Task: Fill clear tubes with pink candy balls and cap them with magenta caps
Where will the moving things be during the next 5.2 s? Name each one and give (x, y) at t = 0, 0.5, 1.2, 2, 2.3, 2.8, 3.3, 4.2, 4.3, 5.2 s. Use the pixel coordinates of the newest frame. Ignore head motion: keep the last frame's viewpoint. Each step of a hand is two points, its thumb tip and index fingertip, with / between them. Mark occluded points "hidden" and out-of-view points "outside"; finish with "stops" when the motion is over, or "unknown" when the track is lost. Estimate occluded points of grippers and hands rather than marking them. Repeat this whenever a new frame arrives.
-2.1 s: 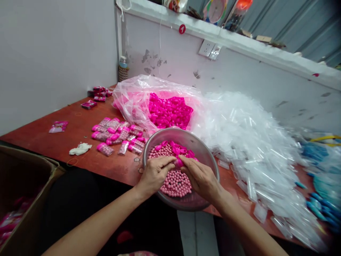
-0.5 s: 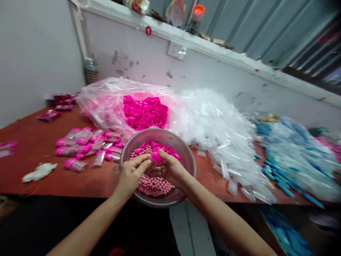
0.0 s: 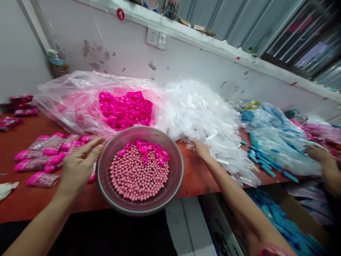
clear plastic tube: (190, 146) (190, 149) (150, 170) (150, 161) (152, 167) (149, 168) (149, 159) (143, 157) (145, 157) (151, 163)
magenta cap: hidden hidden hidden hidden hidden hidden hidden (141, 181) (143, 178) (146, 156)
left hand: (103, 144)/(101, 137) (107, 157)/(111, 150) (102, 167)/(109, 158) (132, 170)/(141, 160) (137, 175)/(145, 169) (135, 171)/(141, 165) (133, 167)/(137, 161) (130, 166)/(132, 158) (130, 166)/(134, 159) (134, 173)/(141, 166)
right hand: (192, 146)/(189, 143) (187, 150)/(187, 148) (141, 176)/(142, 177) (136, 176)/(139, 168) (145, 179)/(144, 176) (151, 149)/(151, 149) (148, 152)/(153, 151) (150, 177)/(151, 177) (150, 174)/(152, 173) (144, 168)/(141, 158)

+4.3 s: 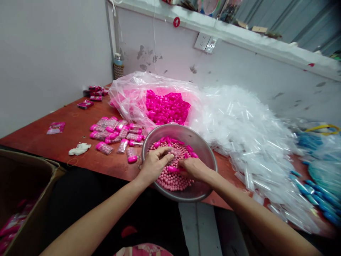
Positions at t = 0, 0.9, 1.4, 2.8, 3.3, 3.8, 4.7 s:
clear plastic tube: (173, 154) (179, 160) (173, 166) (168, 159) (147, 146) (124, 133) (124, 133)
magenta cap: (173, 170) (185, 151) (179, 162) (173, 151) (151, 139) (132, 128) (132, 128)
clear plastic tube: hidden hidden hidden hidden hidden (262, 199) (206, 182)
left hand: (174, 155)/(175, 150) (179, 161)/(183, 158) (174, 167)/(178, 172) (180, 155)/(180, 157) unknown
right hand: (181, 169)/(182, 169) (187, 160)/(184, 151) (182, 170)/(185, 172) (175, 164)/(180, 145) (225, 171)/(232, 161) (260, 201)/(266, 206) (212, 188)/(207, 173)

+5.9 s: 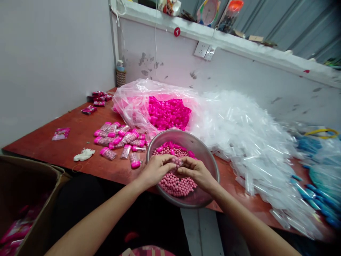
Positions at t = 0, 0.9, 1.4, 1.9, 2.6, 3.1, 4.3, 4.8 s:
clear plastic tube: (178, 163) (173, 154) (177, 157) (175, 163) (174, 172) (175, 175) (176, 168) (170, 160)
magenta cap: hidden hidden (187, 162) (183, 161) (180, 171) (181, 174) (181, 166) (176, 157)
left hand: (177, 165)/(182, 164) (175, 153)/(177, 150) (178, 157)/(180, 156) (175, 163)/(178, 168) (177, 171)/(183, 172) (176, 174)/(181, 177) (176, 167)/(183, 164) (170, 156)/(176, 152)
right hand: (179, 169)/(177, 163) (200, 162)/(198, 161) (185, 166)/(188, 166) (184, 166)/(186, 164) (182, 176)/(180, 175) (182, 179)/(180, 176) (185, 163)/(177, 162) (180, 151)/(168, 159)

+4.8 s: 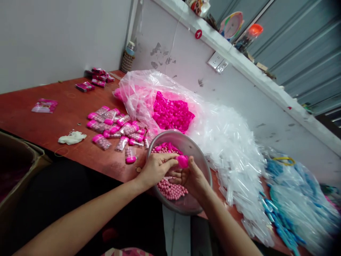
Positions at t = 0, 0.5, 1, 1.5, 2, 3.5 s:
clear plastic tube: hidden (167, 174) (180, 172) (178, 168) (188, 170) (182, 166)
left hand: (178, 160)/(183, 156) (158, 141)/(159, 131) (162, 155)/(167, 149) (171, 161)/(178, 152) (186, 175)/(190, 171) (183, 168)/(187, 162)
right hand: (188, 157)/(172, 161) (167, 177)/(168, 170) (181, 173)/(179, 173) (178, 175)/(176, 164) (194, 178)/(192, 164) (190, 168)/(186, 162)

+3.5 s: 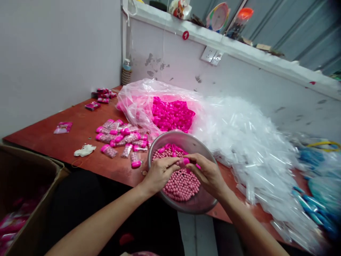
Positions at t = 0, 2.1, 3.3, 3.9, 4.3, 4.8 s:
clear plastic tube: hidden hidden (189, 183) (183, 160) (184, 167) (184, 167)
clear plastic tube: hidden hidden (208, 195) (193, 181) (181, 174) (186, 164)
clear plastic tube: hidden hidden (233, 208) (225, 199) (222, 194) hidden
left hand: (181, 166)/(185, 160) (160, 137)/(157, 128) (186, 174)/(184, 171) (201, 169)/(193, 158) (201, 175)/(194, 170) (193, 144)/(187, 133)
right hand: (188, 165)/(183, 159) (249, 187)/(260, 191) (233, 215)/(238, 200) (219, 197)/(223, 185) (221, 203)/(228, 190) (196, 162)/(189, 155)

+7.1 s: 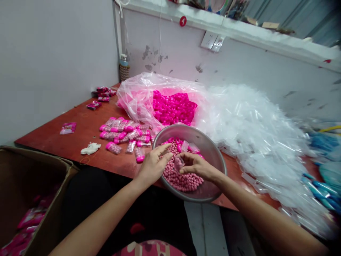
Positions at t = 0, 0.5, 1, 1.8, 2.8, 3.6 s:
clear plastic tube: (179, 164) (186, 162) (182, 151) (181, 153) (191, 162) (188, 170)
magenta cap: hidden hidden (203, 159) (194, 158) (199, 150) (194, 166)
left hand: (172, 154)/(173, 145) (186, 163)/(190, 159) (182, 151)/(182, 145) (182, 154)/(183, 151) (191, 161)/(194, 160) (189, 172)/(196, 173)
right hand: (179, 171)/(175, 160) (193, 167)/(188, 158) (207, 152)/(204, 151) (199, 163)/(198, 159) (202, 161)/(198, 153) (199, 175)/(194, 172)

